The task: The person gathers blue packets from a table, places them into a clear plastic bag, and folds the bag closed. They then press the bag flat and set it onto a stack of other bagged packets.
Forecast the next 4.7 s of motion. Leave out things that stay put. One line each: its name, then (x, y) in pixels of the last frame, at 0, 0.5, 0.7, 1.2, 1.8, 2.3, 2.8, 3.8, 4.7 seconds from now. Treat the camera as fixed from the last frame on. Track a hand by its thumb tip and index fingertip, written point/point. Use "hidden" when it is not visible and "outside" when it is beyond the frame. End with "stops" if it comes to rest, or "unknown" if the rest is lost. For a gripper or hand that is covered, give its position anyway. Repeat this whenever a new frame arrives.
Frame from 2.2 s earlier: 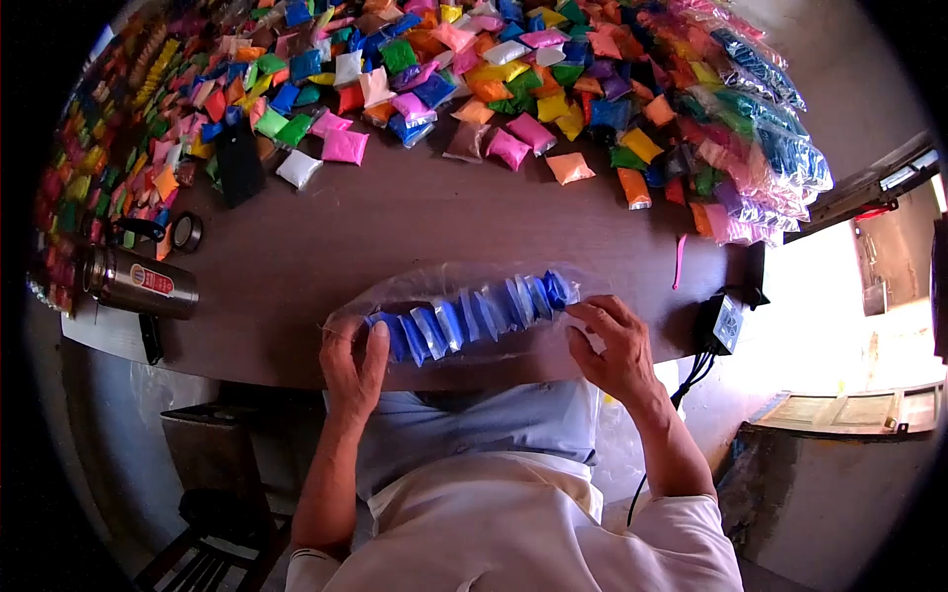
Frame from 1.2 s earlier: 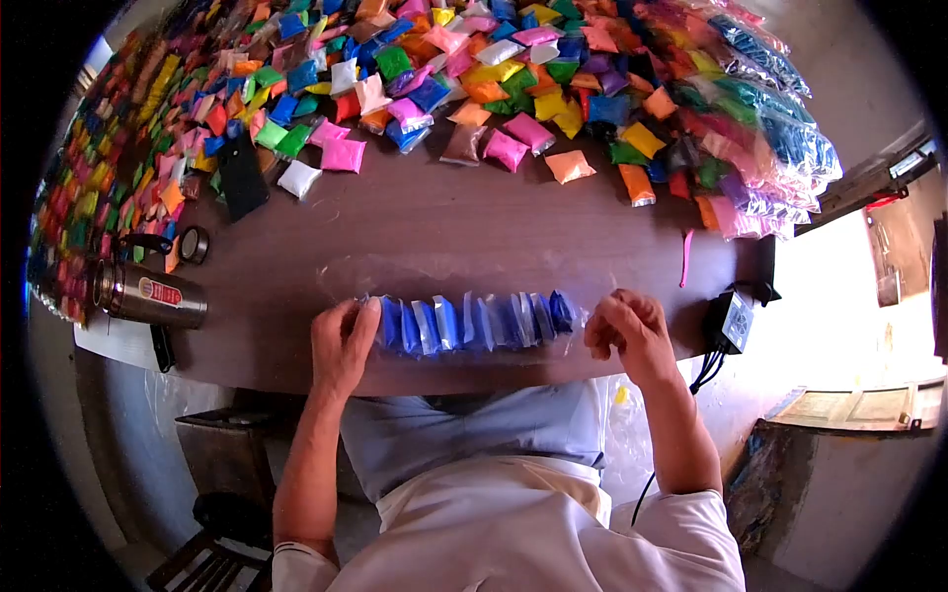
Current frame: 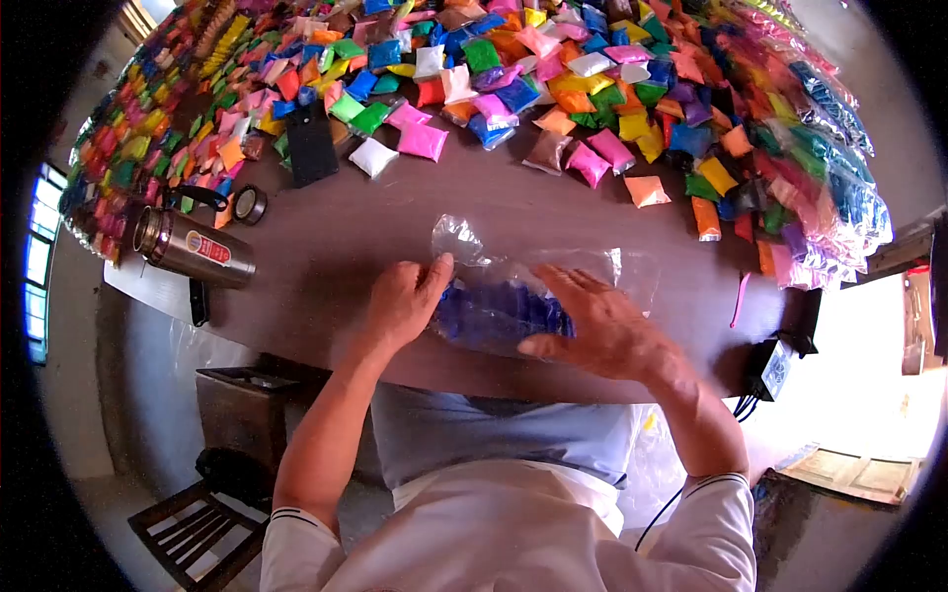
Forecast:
clear plastic bag of blue packets: (526, 308) (527, 310) (530, 311) (534, 312) (546, 325) (557, 325) (557, 323) (547, 331) (557, 332)
left hand: (451, 259)/(429, 295) (446, 261)/(425, 296) (456, 257)/(430, 295) (442, 251)/(426, 292) (435, 262)/(426, 283) (530, 354)/(506, 329) (525, 313)/(511, 305) (533, 304)/(508, 306) (537, 300)/(504, 315)
right hand: (523, 354)/(541, 269) (488, 337)/(488, 277) (489, 354)/(474, 292) (483, 342)/(467, 287) (592, 271)/(588, 241) (613, 350)/(624, 297) (631, 333)/(627, 313) (558, 328)/(555, 311) (595, 341)/(601, 298)

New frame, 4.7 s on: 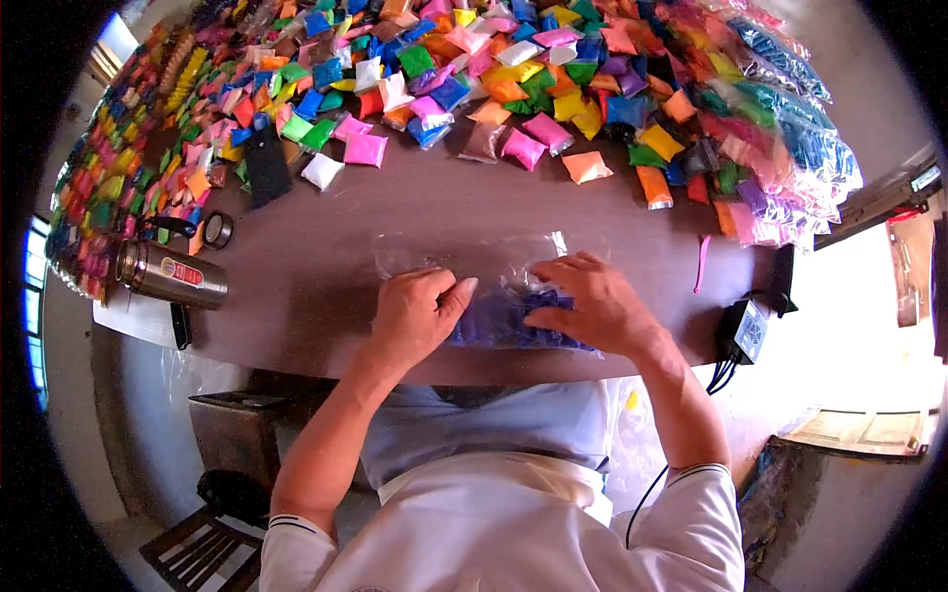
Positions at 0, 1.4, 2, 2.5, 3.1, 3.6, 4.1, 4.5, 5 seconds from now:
left hand: (472, 282)/(443, 301) (437, 274)/(426, 277) (440, 306)/(419, 296) (433, 302)/(421, 296) (432, 294)/(418, 306) (433, 291)/(418, 305) stops
right hand: (534, 317)/(538, 274) (479, 316)/(477, 305) (453, 309)/(453, 295) (469, 293)/(470, 285) (569, 308)/(577, 294) (563, 295)/(562, 286) (551, 289)/(553, 288) (544, 295)/(552, 295) (516, 292)/(526, 289)

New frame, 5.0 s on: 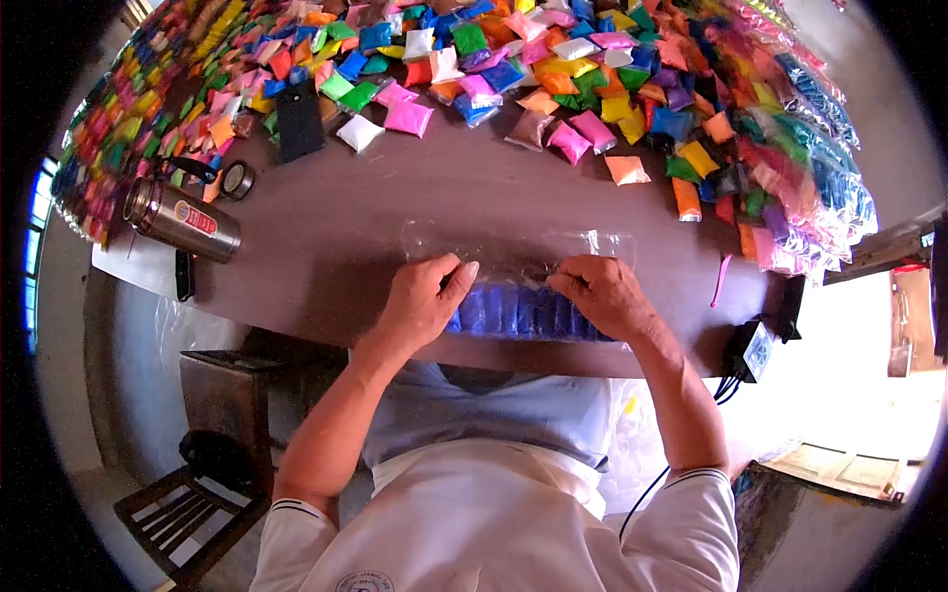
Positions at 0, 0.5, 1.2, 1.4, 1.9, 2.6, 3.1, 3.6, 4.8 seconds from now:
left hand: (475, 265)/(448, 283) (477, 266)/(452, 276) (426, 238)/(421, 238) (465, 258)/(455, 247) (510, 302)/(496, 304) (512, 303)/(500, 302) (509, 305)/(498, 301) (513, 302)/(499, 302) (391, 285)/(389, 302)
right hand: (553, 281)/(561, 280) (524, 329)/(530, 294) (502, 342)/(511, 292) (502, 339)/(515, 289) (548, 345)/(562, 297) (555, 331)/(569, 286) (545, 300)/(539, 277) (533, 246)/(531, 235) (534, 315)/(528, 300)

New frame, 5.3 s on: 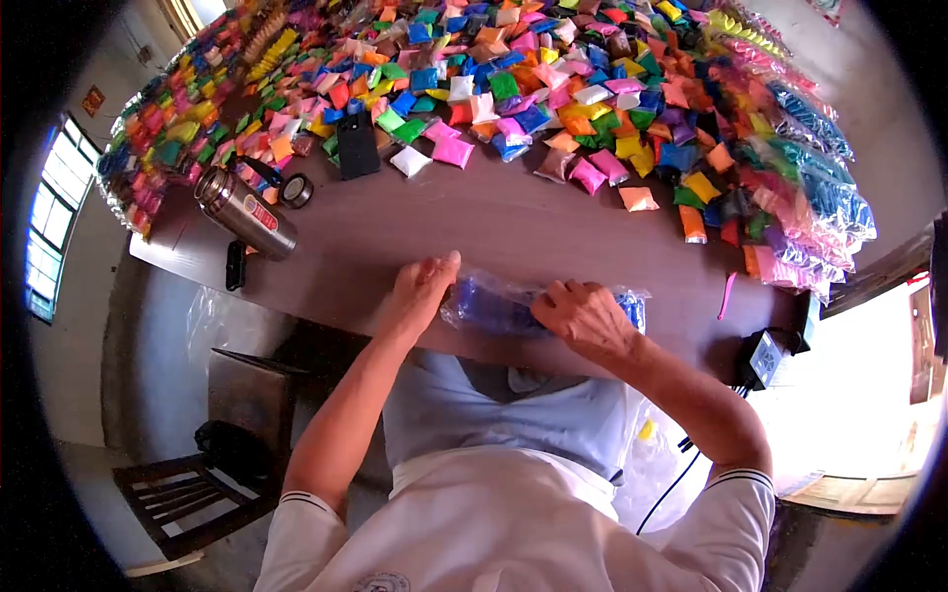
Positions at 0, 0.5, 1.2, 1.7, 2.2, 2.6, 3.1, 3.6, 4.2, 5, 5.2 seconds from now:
clear plastic bag of blue packets: (541, 308) (545, 316) (551, 318) (549, 316) (549, 314) (551, 324) (554, 325) (560, 330) (560, 320) (798, 202) (849, 189)
left hand: (447, 253)/(444, 281) (451, 294)/(442, 300) (448, 303)/(442, 304) (446, 306)/(442, 303) (451, 306)/(446, 307) (451, 309)/(444, 309) (455, 319)/(446, 311) (453, 322)/(446, 311) (442, 321)/(444, 315) (453, 329)/(452, 326) (458, 327)/(454, 327)
right hand: (559, 317)/(551, 305) (555, 316)/(553, 301) (659, 264)/(647, 310) (640, 300)/(641, 308) (642, 298)/(645, 301) (650, 329)/(658, 310) (584, 362)/(594, 317) (552, 370)/(554, 333) (559, 352)/(552, 320) (822, 204)/(812, 198) (870, 193)/(858, 186)

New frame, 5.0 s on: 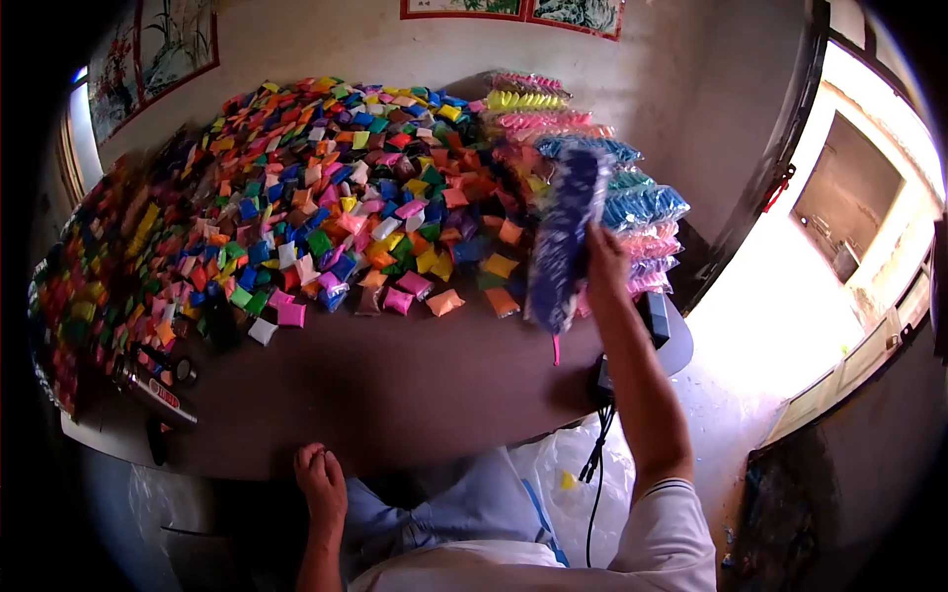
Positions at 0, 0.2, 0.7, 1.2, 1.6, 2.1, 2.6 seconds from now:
clear plastic bag of blue packets: (567, 237) (629, 190) (613, 162) (608, 165) stops
right hand: (590, 225)/(581, 225) (650, 180)/(637, 182) (648, 156)/(649, 161) (629, 164)/(633, 169) (623, 159)/(636, 167) (616, 163)/(630, 171) (601, 160)/(606, 162)

